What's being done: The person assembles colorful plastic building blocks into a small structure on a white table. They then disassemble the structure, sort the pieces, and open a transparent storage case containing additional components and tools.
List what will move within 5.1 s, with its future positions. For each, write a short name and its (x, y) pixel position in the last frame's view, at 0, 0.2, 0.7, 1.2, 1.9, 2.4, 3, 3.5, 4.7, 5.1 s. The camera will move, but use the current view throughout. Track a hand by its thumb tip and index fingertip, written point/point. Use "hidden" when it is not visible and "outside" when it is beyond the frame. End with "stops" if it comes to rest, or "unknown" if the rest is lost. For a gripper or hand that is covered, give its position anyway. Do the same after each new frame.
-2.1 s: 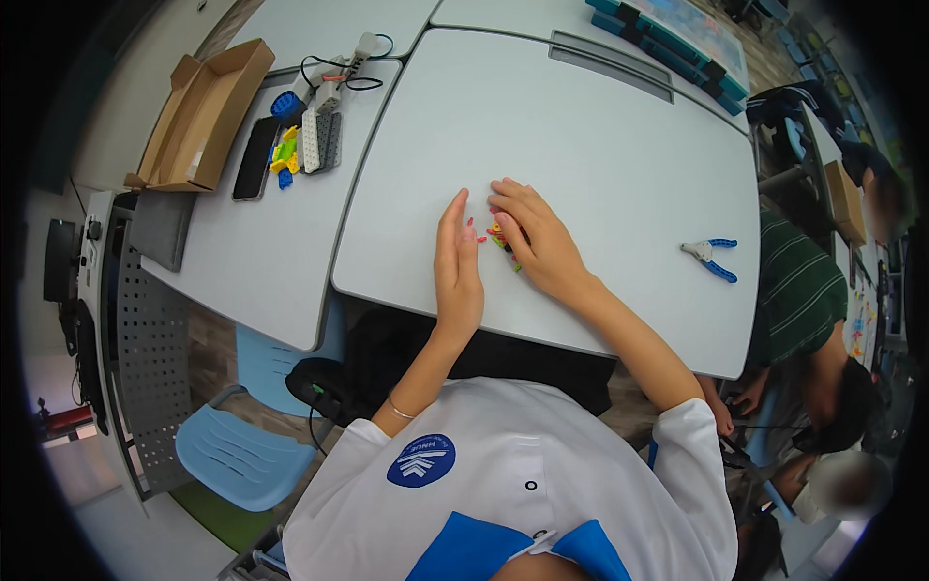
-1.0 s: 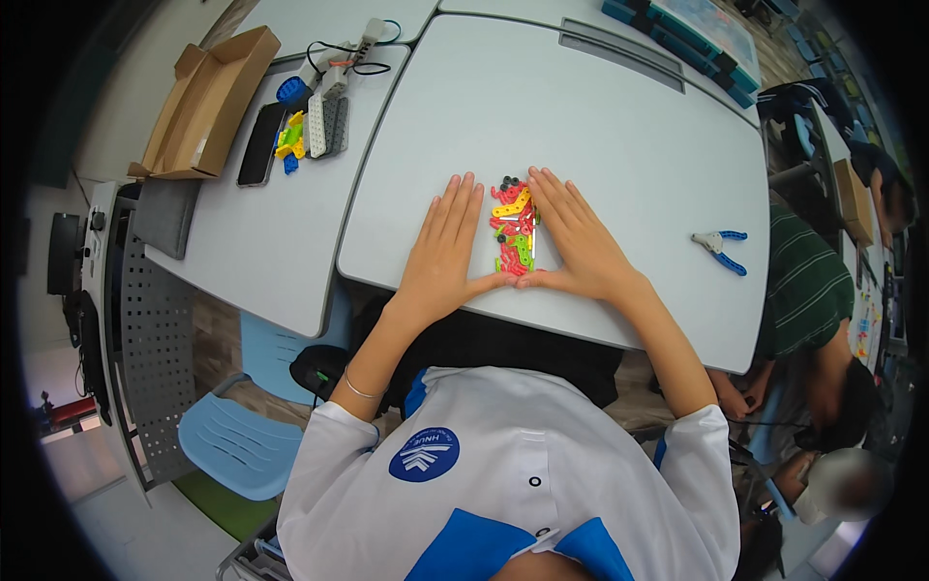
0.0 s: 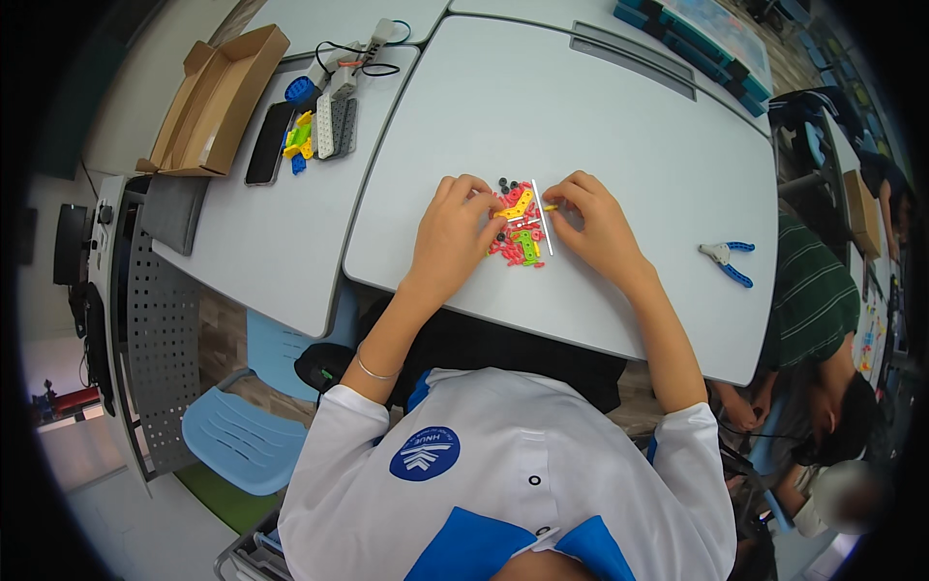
yellow angled beam: (515, 208) (510, 214) (340, 156) (302, 138) hidden hidden hidden hidden hidden hidden
lime green plate: (527, 245) (527, 245) (527, 245) (532, 246) (503, 194) (304, 129) hidden hidden hidden hidden
long metal axle: (543, 216) (543, 216) (543, 216) (543, 216) (543, 216) (543, 216) (555, 215) (564, 209) hidden (319, 113)
left hand: (499, 223)/(498, 210) (490, 227)/(490, 214) (337, 175)/(332, 166) (288, 138)/(283, 138) (478, 190)/(479, 177) (309, 130)/(299, 125) (503, 208)/(499, 205) (500, 191)/(500, 189) (294, 126)/(295, 122) (304, 131)/(305, 113)
right hand: (553, 217)/(551, 204) (553, 218)/(554, 207) (541, 229)/(543, 214) (538, 258)/(544, 237) (561, 238)/(568, 220) (592, 235)/(594, 229) (581, 248)/(583, 240) (585, 233)/(589, 230) (539, 218)/(536, 216) (542, 217)/(540, 214)

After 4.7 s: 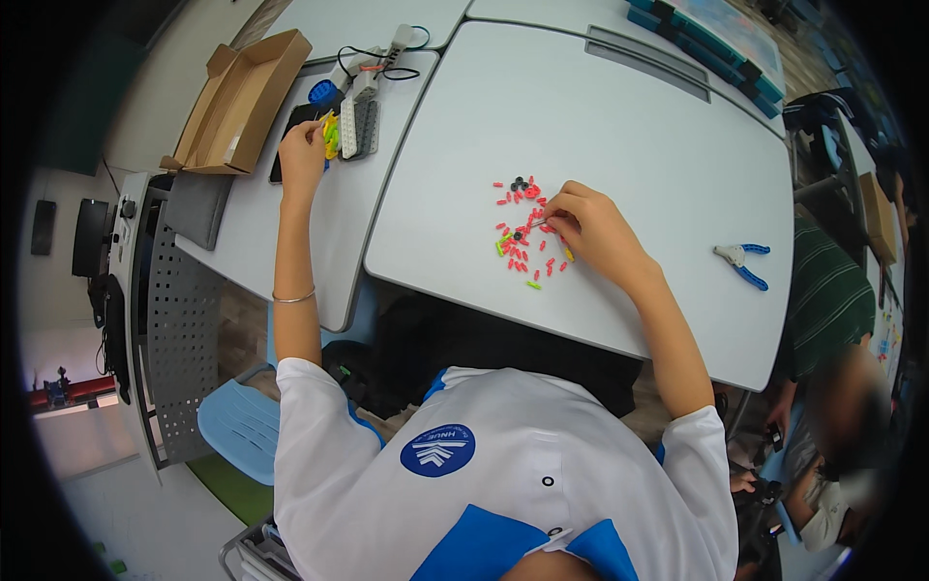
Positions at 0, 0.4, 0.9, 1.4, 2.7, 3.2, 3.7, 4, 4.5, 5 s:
long metal axle: hidden (343, 115) (305, 163) hidden hidden hidden hidden hidden hidden hidden
bunch of small colorful connector pins: (524, 232) (524, 232) (524, 232) (524, 232) (524, 232) (524, 232) (536, 230) (550, 245) (548, 240) (557, 227)
left hand: (319, 128)/(320, 123) (329, 133)/(329, 115) (311, 190)/(311, 170) (328, 186)/(324, 167) (317, 183)/(315, 162) (379, 178)/(379, 156) (547, 237)/(535, 179) (561, 295)/(553, 208) (547, 261)/(547, 215) (539, 230)/(540, 214)
right hand: (557, 219)/(554, 217) (560, 219)/(558, 215) (563, 219)/(563, 217) (559, 220)/(560, 218) (569, 206)/(555, 193) (595, 202)/(584, 183) (556, 211)/(535, 198) (585, 254)/(582, 217) (558, 259)/(559, 222) (549, 252)/(557, 221)

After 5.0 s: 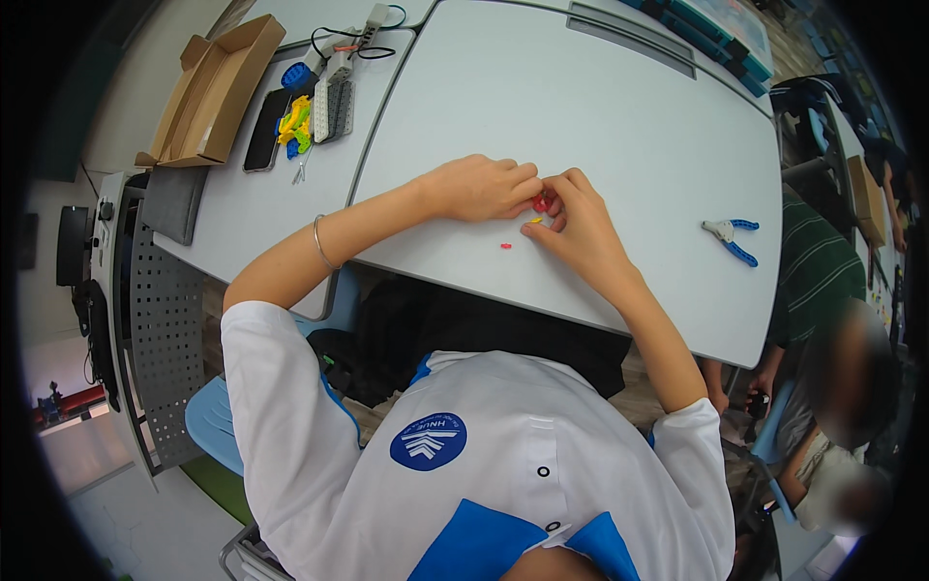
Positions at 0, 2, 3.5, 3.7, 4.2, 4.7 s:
bunch of small colorful connector pins: (539, 203) (535, 185) (488, 178) stops
left hand: (520, 207)/(521, 191) (542, 147)/(543, 168) (263, 153)/(274, 180) (291, 149)/(287, 166) (295, 154)/(291, 156) (293, 157)/(292, 154)
right hand: (531, 229)/(539, 197) (538, 150)/(543, 155) (496, 207)/(503, 154) (498, 211)/(503, 157) (500, 208)/(503, 160) (503, 204)/(505, 160)

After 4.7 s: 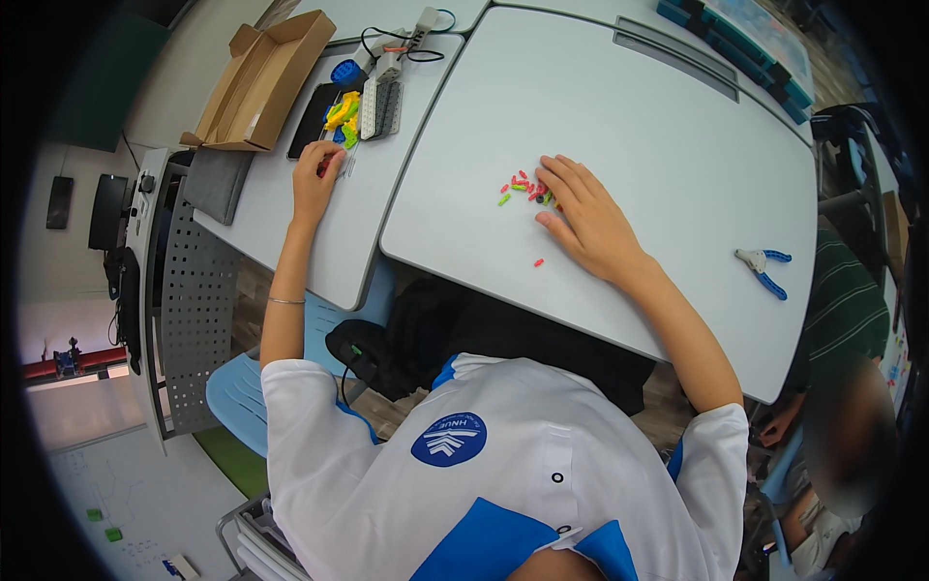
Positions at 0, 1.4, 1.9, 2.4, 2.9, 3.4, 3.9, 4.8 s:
bunch of small colorful connector pins: (528, 189) (534, 192) (528, 177) (512, 146) hidden hidden hidden (331, 165)
left hand: (338, 152)/(337, 149) (520, 198)/(527, 178) (518, 146)/(527, 173) (507, 102)/(538, 132) (445, 94)/(432, 129) (332, 133)/(329, 155) (340, 137)/(335, 142) (538, 268)/(543, 259)
right hand: (541, 216)/(546, 172) (535, 207)/(535, 185) (528, 185)/(537, 173) (508, 162)/(505, 151) (543, 157)/(547, 137) (511, 213)/(520, 179) (508, 197)/(513, 188) (564, 177)/(569, 171)

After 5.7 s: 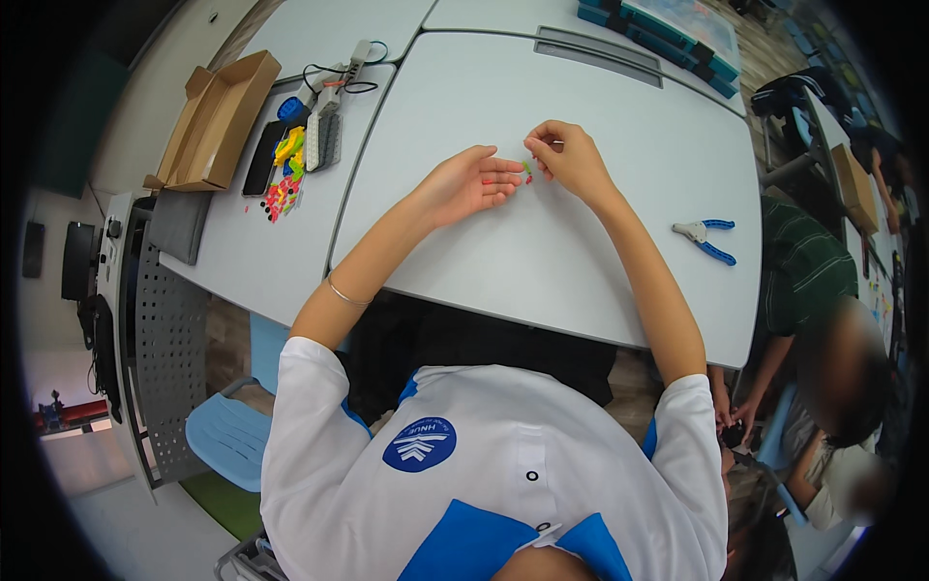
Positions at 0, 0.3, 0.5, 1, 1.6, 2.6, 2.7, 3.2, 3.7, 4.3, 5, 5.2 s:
left hand: (495, 148)/(516, 170) (507, 129)/(512, 149) (460, 120)/(444, 151) (274, 174)/(284, 163) (271, 195)/(279, 165) (360, 177)/(362, 208) (300, 166)/(310, 181) (266, 188)/(272, 169) (243, 217)/(244, 205) (259, 181)/(260, 166) outside outside/(566, 0)
right hand: (525, 144)/(528, 147) (496, 150)/(498, 144) (520, 152)/(520, 142) (521, 172)/(520, 173) (530, 180)/(526, 178) (475, 199)/(469, 189) (493, 193)/(488, 183) (501, 206)/(496, 199) (504, 206)/(500, 201) (530, 185)/(531, 160) (530, 196)/(539, 151) (534, 202)/(544, 158)

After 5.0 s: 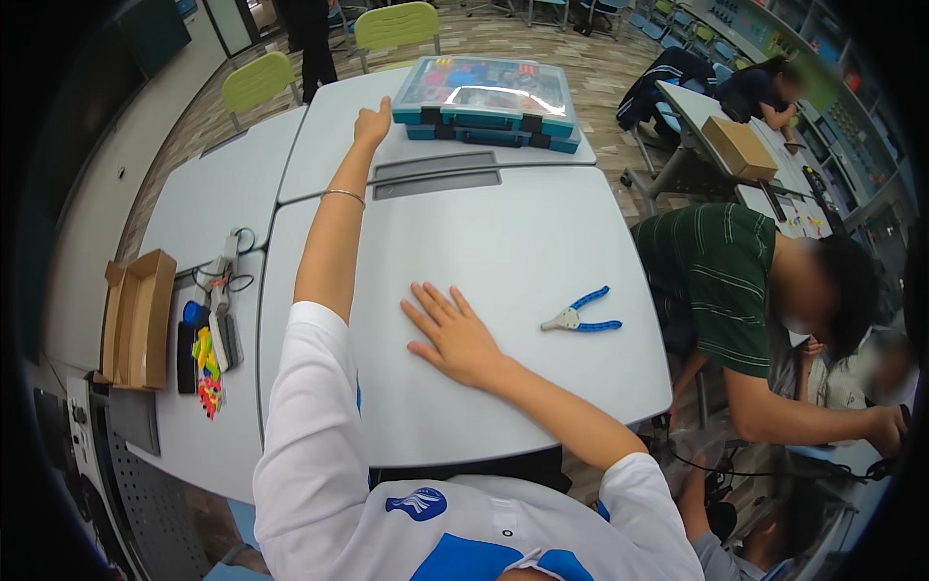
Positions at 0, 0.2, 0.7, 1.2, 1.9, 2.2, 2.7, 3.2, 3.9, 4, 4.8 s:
clear-lidded teal storage case: (483, 93) (483, 93) (476, 103) (401, 158) (362, 244) (363, 242) (356, 252) (360, 247) (369, 236) stops
left hand: (398, 97)/(378, 109) (417, 97)/(417, 118) (383, 103)/(392, 118) (304, 188)/(319, 192) (278, 273)/(302, 274) (290, 278)/(299, 297) (334, 316)/(323, 294) (345, 319)/(333, 300) (349, 324)/(335, 303) (349, 324)/(335, 303) (343, 321)/(300, 279)
right hand: (414, 346)/(411, 300) (419, 350)/(417, 305) (425, 335)/(424, 295) (515, 220)/(507, 219) (487, 239)/(490, 245) (492, 244)/(503, 245) (478, 269)/(484, 245) (472, 285)/(465, 263) (460, 302)/(461, 276) (457, 303)/(461, 277) (528, 260)/(526, 252)

